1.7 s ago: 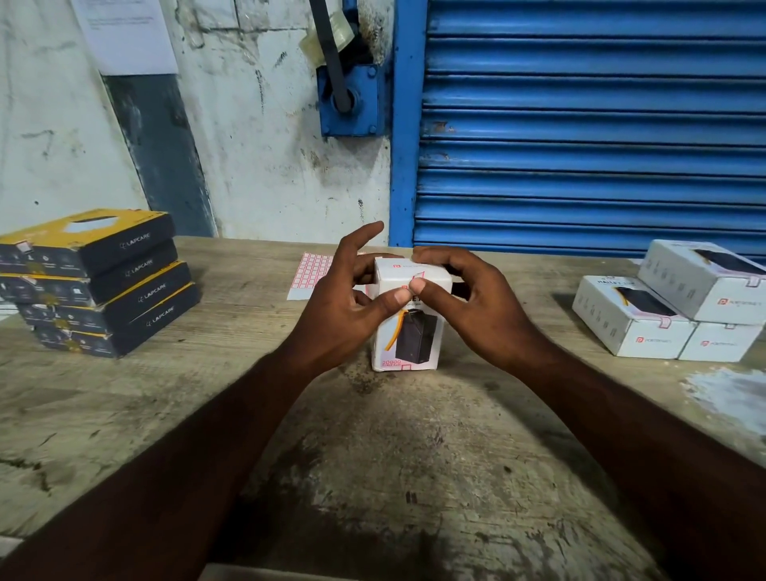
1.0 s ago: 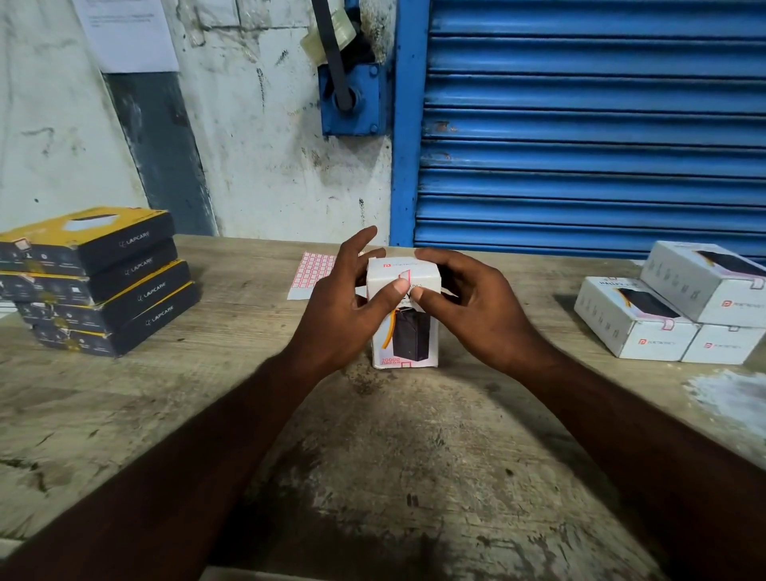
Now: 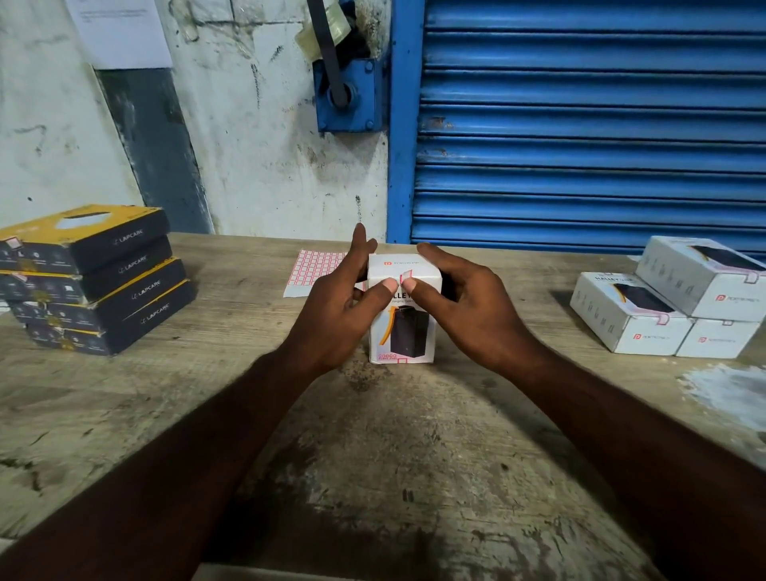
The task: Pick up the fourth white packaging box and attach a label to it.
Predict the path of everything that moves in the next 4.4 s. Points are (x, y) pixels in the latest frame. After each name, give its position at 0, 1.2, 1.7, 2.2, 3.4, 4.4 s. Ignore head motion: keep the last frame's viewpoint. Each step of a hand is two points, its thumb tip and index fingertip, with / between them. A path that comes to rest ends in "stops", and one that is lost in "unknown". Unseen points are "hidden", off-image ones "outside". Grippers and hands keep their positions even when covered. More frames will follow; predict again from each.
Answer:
white power bank box: (403, 309) (410, 277) (416, 276) (411, 277) (403, 268) (406, 268)
left hand: (395, 275)/(360, 222) (401, 289)/(376, 218) (404, 307)/(396, 233) (395, 306)/(382, 231) (388, 280)/(368, 235) (392, 286)/(376, 242)
right hand: (408, 283)/(417, 247) (412, 280)/(430, 226) (420, 297)/(432, 246) (411, 291)/(426, 246) (410, 303)/(425, 251) (414, 285)/(426, 247)

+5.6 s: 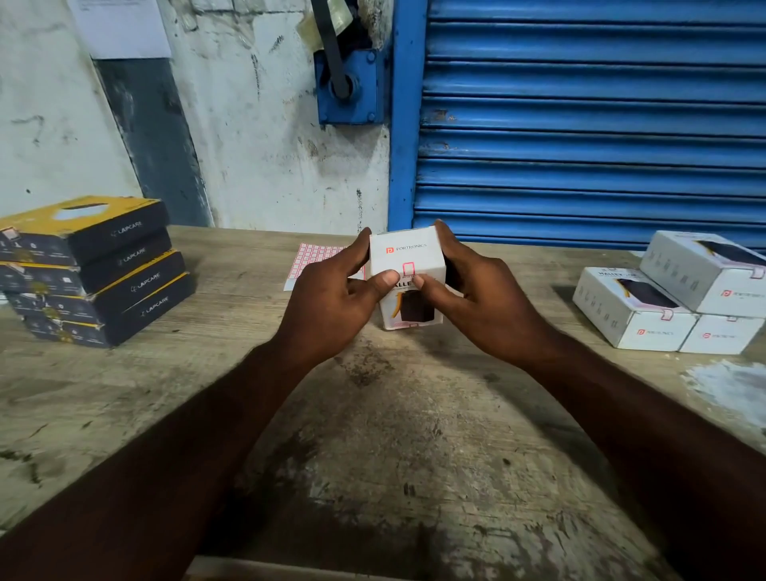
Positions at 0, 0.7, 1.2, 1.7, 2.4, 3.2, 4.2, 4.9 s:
white power bank box: (408, 276) (410, 278) (405, 293) (427, 278) (481, 274) (640, 267) (653, 271) (650, 269)
left hand: (394, 267)/(366, 219) (402, 292)/(372, 216) (389, 254)/(371, 228) (398, 276)/(391, 242) (447, 262)/(439, 249) (623, 242)/(609, 258) (634, 242)/(625, 258) (608, 225)/(596, 237)
right hand: (418, 277)/(426, 222) (414, 275)/(432, 219) (415, 277)/(411, 245) (449, 250)/(440, 253) (500, 250)/(495, 249) (647, 234)/(673, 233) (665, 237)/(675, 240) (653, 220)/(655, 221)

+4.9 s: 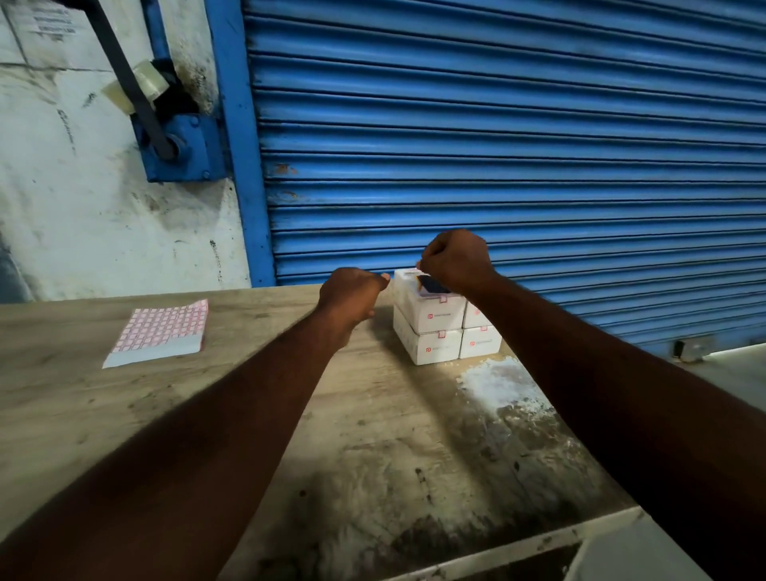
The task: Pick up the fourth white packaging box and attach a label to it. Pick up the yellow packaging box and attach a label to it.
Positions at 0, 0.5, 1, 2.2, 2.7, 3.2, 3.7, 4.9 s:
yellow and grey charger box: outside outside outside outside (27, 319) (231, 319) (224, 318) (233, 328)
left hand: (386, 272)/(382, 281) (200, 336)/(198, 326) outside outside outside (182, 323)/(184, 332) (202, 317)/(202, 323) (214, 349)/(209, 326)
right hand: (419, 264)/(421, 264) (216, 318)/(220, 306) outside outside (23, 351)/(52, 316) (241, 344)/(257, 316) (240, 349)/(247, 320) (237, 343)/(259, 302)

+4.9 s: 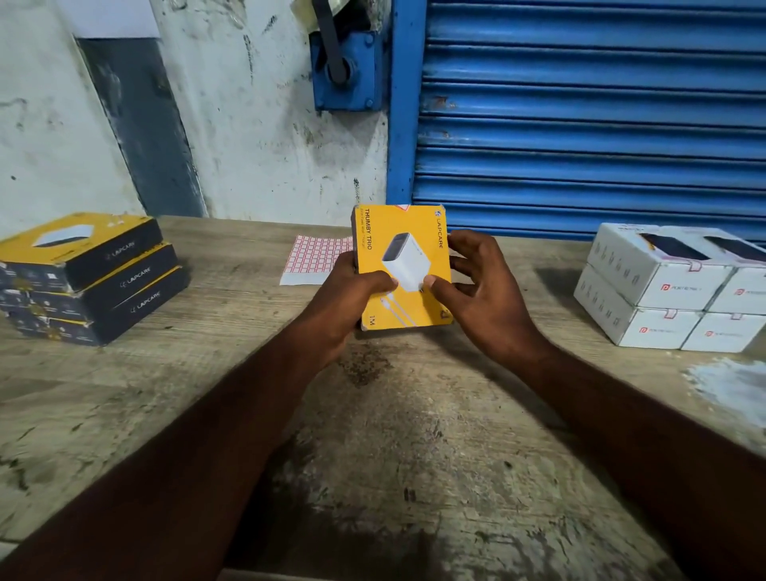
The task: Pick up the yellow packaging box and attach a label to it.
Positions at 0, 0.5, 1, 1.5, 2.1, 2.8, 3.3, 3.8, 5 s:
yellow and grey charger box: (403, 266) (410, 287) (418, 278) stops
small red-bordered label: (405, 207) (415, 225) (432, 245) stops
left hand: (393, 284)/(387, 259) (414, 258)/(395, 239) (420, 273)/(400, 231) (419, 278)/(403, 239) (425, 272)/(402, 231) stops
right hand: (424, 280)/(448, 239) (434, 264)/(463, 214) (433, 263)/(439, 231) (432, 268)/(434, 245) (435, 260)/(441, 239) (436, 257)/(438, 245) (432, 261)/(436, 245) (436, 252)/(445, 234) (446, 242)/(440, 238)

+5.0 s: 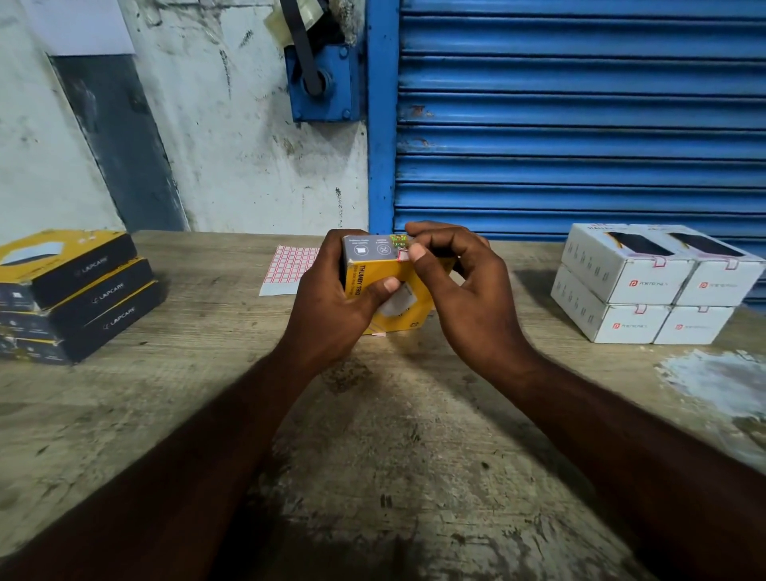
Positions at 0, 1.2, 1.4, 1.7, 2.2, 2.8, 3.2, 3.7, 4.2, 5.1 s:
right hand: (415, 246)/(409, 243) (411, 256)/(410, 249) (411, 256)/(414, 232) (408, 260)/(417, 236) (413, 253)/(414, 248) (419, 251)/(411, 239) (414, 252)/(418, 245) (413, 251)/(411, 244) (433, 240)/(410, 245) (426, 253)/(409, 249)

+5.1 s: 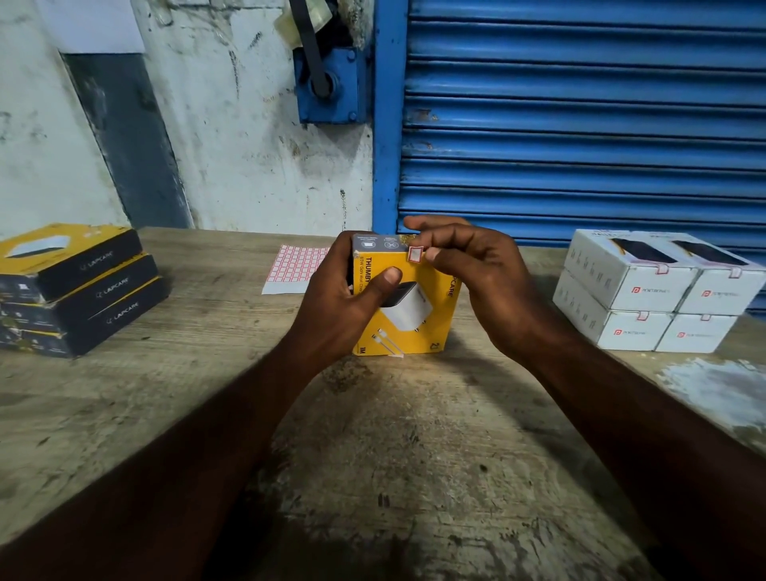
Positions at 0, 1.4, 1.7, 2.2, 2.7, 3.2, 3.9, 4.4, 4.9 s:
left hand: (397, 265)/(385, 242) (401, 267)/(391, 242) (400, 266)/(390, 243) (397, 266)/(389, 241) (394, 262)/(385, 239) (405, 262)/(365, 218) (378, 263)/(366, 219) (384, 262)/(368, 221) (401, 259)/(367, 219)
right hand: (428, 254)/(412, 250) (415, 262)/(412, 250) (415, 261)/(413, 246) (414, 260)/(413, 244) (413, 269)/(422, 224) (415, 274)/(419, 234) (409, 262)/(420, 233) (408, 261)/(420, 233) (425, 267)/(419, 236)

